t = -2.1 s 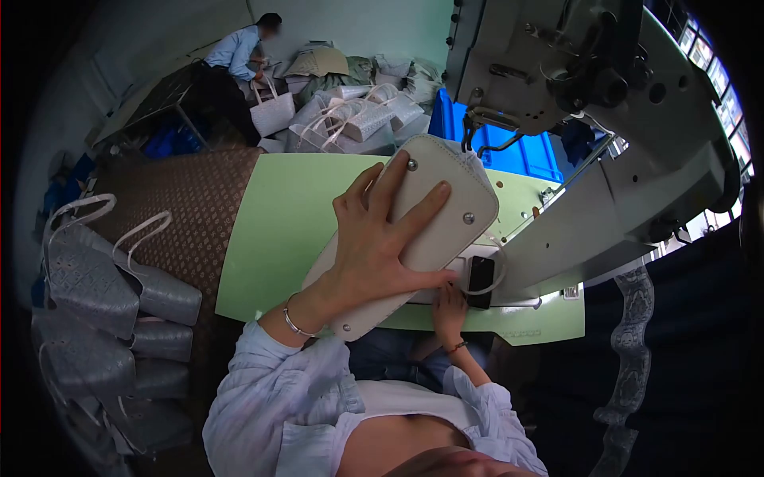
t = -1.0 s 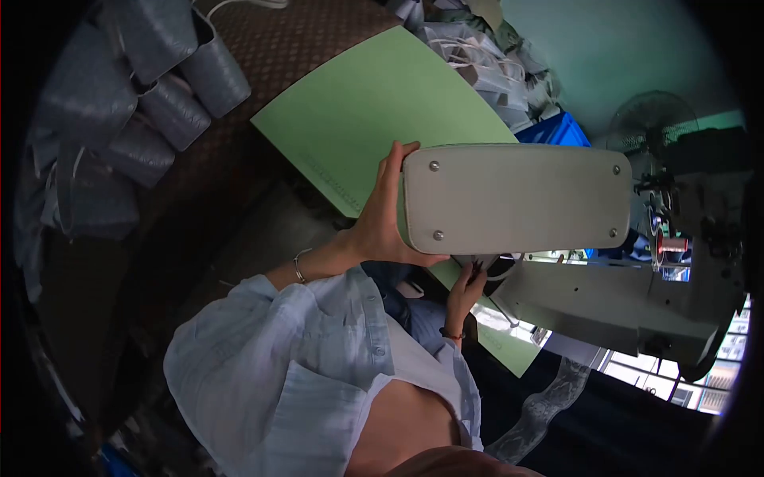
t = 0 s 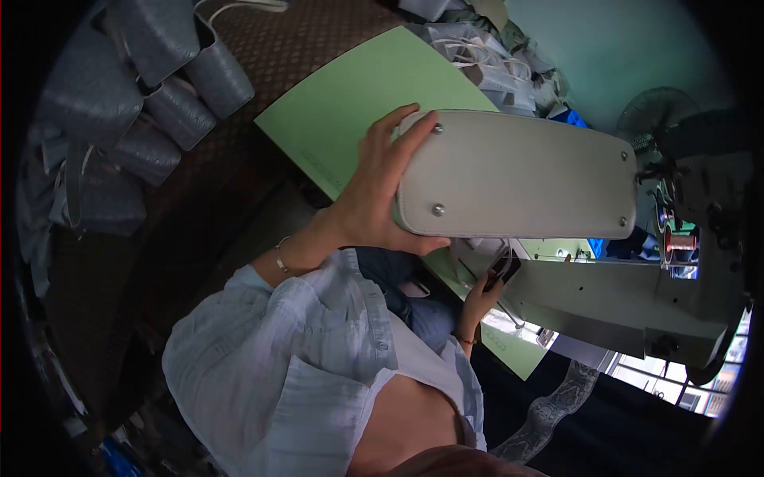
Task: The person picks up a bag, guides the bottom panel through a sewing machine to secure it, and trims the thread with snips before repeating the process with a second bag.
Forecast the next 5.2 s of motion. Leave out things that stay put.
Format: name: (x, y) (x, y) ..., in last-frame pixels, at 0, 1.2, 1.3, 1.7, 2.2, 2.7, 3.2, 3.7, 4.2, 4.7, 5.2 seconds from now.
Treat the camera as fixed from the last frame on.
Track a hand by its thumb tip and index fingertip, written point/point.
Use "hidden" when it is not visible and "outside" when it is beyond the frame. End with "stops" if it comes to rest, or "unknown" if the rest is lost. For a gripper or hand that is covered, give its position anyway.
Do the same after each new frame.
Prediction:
silver patterned handbag with white base: (516, 176) (683, 253) (626, 245) (290, 146) (681, 30) (710, 188) (710, 188) (710, 188) hidden hidden hidden
silver patterned handbag with white base: (161, 33) (161, 33) (161, 33) (161, 33) (161, 33) (161, 33) (161, 33) (161, 33) (161, 33) (136, 13) outside
black thread snips: (494, 278) (599, 271) (600, 234) (541, 177) (607, 268) (594, 254) (614, 244) (610, 246) (575, 309) (497, 306) (499, 329)
left hand: (442, 244)/(433, 117) (451, 249)/(522, 146) (374, 271)/(401, 129) (162, 264)/(97, 122) (552, 23)/outside (631, 168)/(635, 152) (581, 249)/(603, 249) (557, 255)/(565, 252) (469, 237)/(483, 218) unknown
right hand: (486, 273)/(488, 273) (587, 261)/(629, 240) (590, 226)/(633, 199) (533, 186)/(544, 167) (609, 254)/(625, 246) (594, 241)/(601, 239) (610, 229)/(600, 208) (599, 234)/(594, 224) (573, 297)/(566, 293) (494, 309)/(502, 302) (497, 301)/(503, 291)

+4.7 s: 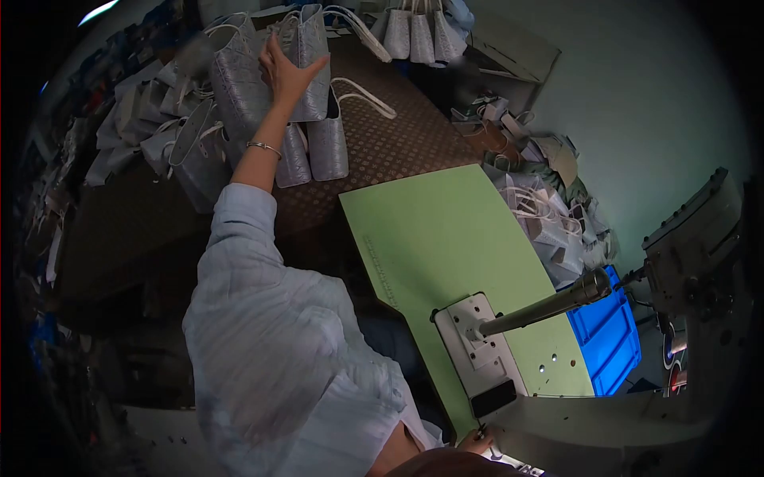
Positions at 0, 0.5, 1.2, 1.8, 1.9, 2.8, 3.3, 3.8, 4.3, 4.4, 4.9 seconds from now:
silver patterned handbag with white base: (309, 66) (372, 76) (410, 274) (413, 277) (416, 273) (522, 277) (530, 236) (529, 236) (532, 234) stops
black thread snips: (482, 432) (475, 448) (479, 446) (479, 446) (479, 446) (479, 446) hidden hidden hidden hidden hidden
left hand: (320, 55)/(276, 35) (342, 68)/(336, 55) (419, 310)/(482, 274) (417, 327)/(481, 282) (419, 298)/(475, 246) (547, 309)/(618, 266) (564, 275)/(620, 279) (563, 277)/(618, 275) (564, 268)/(614, 274) (561, 268)/(615, 275) (554, 263)/(621, 268)
right hand: (478, 432)/(487, 428) (483, 420)/(491, 412) (422, 363)/(426, 346) (473, 313)/(475, 300) (473, 308)/(477, 292) (562, 351)/(555, 339) (598, 310)/(605, 301) (598, 315)/(601, 314) (624, 278)/(625, 274) (614, 279)/(621, 269) (629, 290)/(628, 282)

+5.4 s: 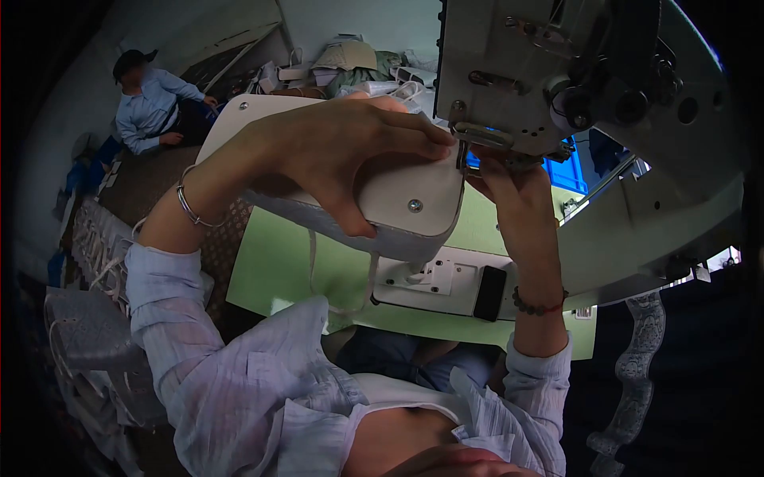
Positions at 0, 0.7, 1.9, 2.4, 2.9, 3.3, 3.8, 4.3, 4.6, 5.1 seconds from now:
silver patterned handbag with white base: (337, 174) (341, 172) (347, 170) (349, 189) (349, 210) (350, 266) (380, 290) (374, 277) (376, 265) (375, 248)
left hand: (359, 222)/(429, 152) (366, 219)/(437, 153) (377, 201)/(436, 136) (380, 206)/(433, 135) (393, 231)/(396, 133) (390, 253)/(378, 143) (309, 359)/(318, 240) (286, 360)/(302, 274) (289, 344)/(301, 266) (358, 386)/(313, 304)
right hand: (484, 158)/(471, 159) (431, 233)/(467, 163) (423, 186)/(446, 148) (418, 177)/(425, 157) (436, 172)/(427, 156) (431, 193)/(439, 144) (450, 220)/(466, 167) (448, 215)/(465, 165) (444, 216)/(463, 164) (444, 216)/(459, 168)

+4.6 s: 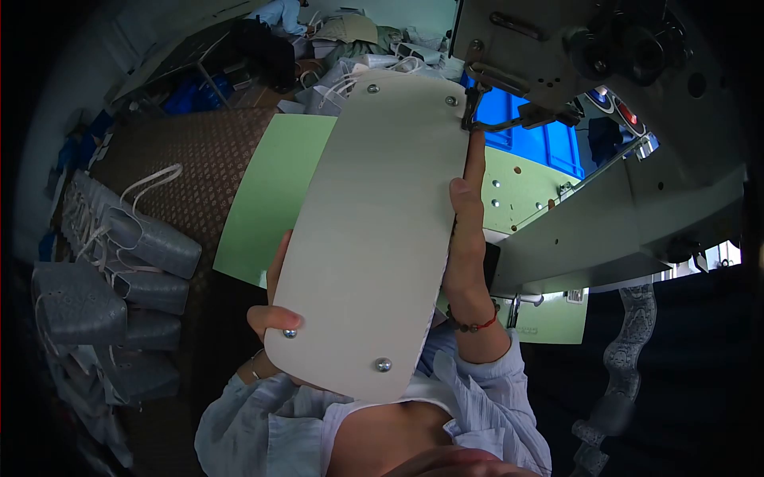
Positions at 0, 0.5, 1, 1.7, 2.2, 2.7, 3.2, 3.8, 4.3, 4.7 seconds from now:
silver patterned handbag with white base: (378, 227) (382, 206) (387, 181) (397, 148) (404, 129) (408, 120) (411, 107) (399, 126) (378, 143) (373, 153)
left hand: (281, 312)/(295, 228) (358, 359)/(311, 265) (371, 332)/(319, 238) (385, 282)/(338, 184) (392, 241)/(353, 147) (397, 202)/(358, 116) (396, 162)/(402, 65) (409, 183)/(448, 104) (374, 226)/(444, 96) (363, 208)/(447, 109)
right hand: (457, 177)/(474, 128) (458, 175)/(471, 131) (472, 200)/(470, 149) (447, 199)/(471, 139) (422, 208)/(473, 133) (398, 166)/(471, 107) (411, 136)/(455, 100) (423, 136)/(433, 104) (439, 147)/(428, 107) (462, 162)/(440, 106)

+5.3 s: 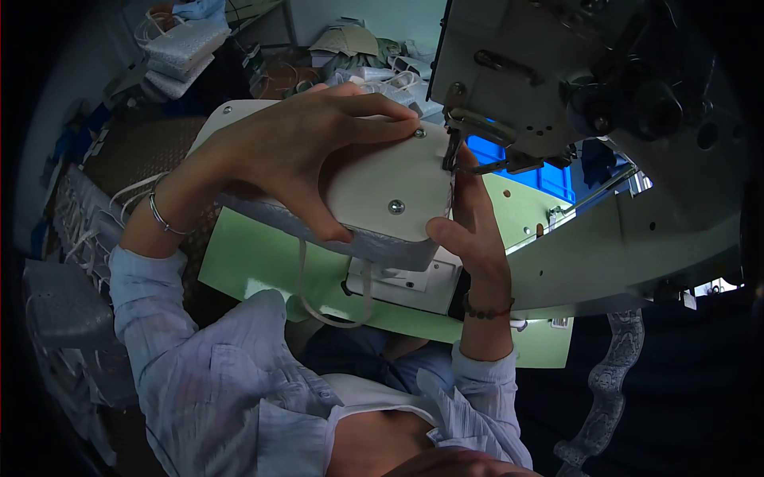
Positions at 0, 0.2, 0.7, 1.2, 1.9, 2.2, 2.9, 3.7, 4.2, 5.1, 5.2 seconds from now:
silver patterned handbag with white base: (334, 176) (335, 169) (333, 160) (328, 186) (321, 284) (332, 298) (334, 290) (335, 274) (336, 250) (359, 199) (360, 195)
left hand: (331, 220)/(405, 125) (333, 209)/(406, 116) (343, 191)/(404, 114) (364, 200)/(407, 117) (369, 249)/(360, 128) (360, 256)/(342, 137) (247, 329)/(280, 294) (317, 401)/(265, 325) (323, 391)/(273, 303) (349, 322)/(301, 227) (350, 314)/(301, 220)
right hand: (427, 224)/(448, 138) (425, 211)/(449, 135) (389, 177)/(429, 137) (408, 163)/(425, 132) (422, 175)/(416, 130) (386, 241)/(410, 173) (421, 237)/(444, 171) (425, 240)/(447, 172) (465, 242)/(445, 172) (443, 237)/(446, 169) (440, 248)/(448, 171)

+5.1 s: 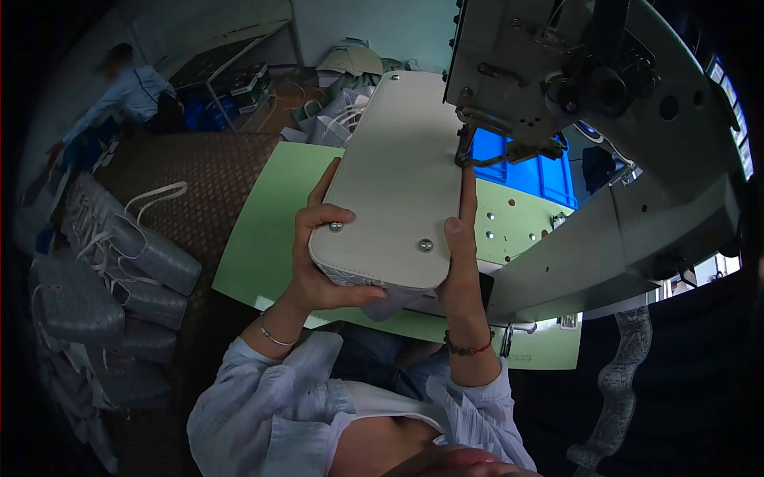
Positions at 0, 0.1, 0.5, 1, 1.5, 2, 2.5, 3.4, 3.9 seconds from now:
silver patterned handbag with white base: (394, 188) (396, 185) (401, 172) (405, 158) (411, 148) (409, 157) (383, 171) (365, 184) (371, 173)
left hand: (384, 299)/(344, 212) (385, 293)/(344, 206) (391, 265)/(359, 178) (400, 227)/(368, 151) (406, 201)/(392, 119) (401, 203)/(429, 136) (405, 268)/(428, 150) (373, 237)/(441, 183) (384, 223)/(448, 168)
right hand: (466, 215)/(462, 167) (465, 222)/(463, 169) (420, 229)/(465, 166) (397, 193)/(461, 146) (409, 170)/(452, 138) (414, 161)/(436, 140) (432, 180)/(428, 138) (422, 259)/(463, 206) (426, 246)/(471, 189)

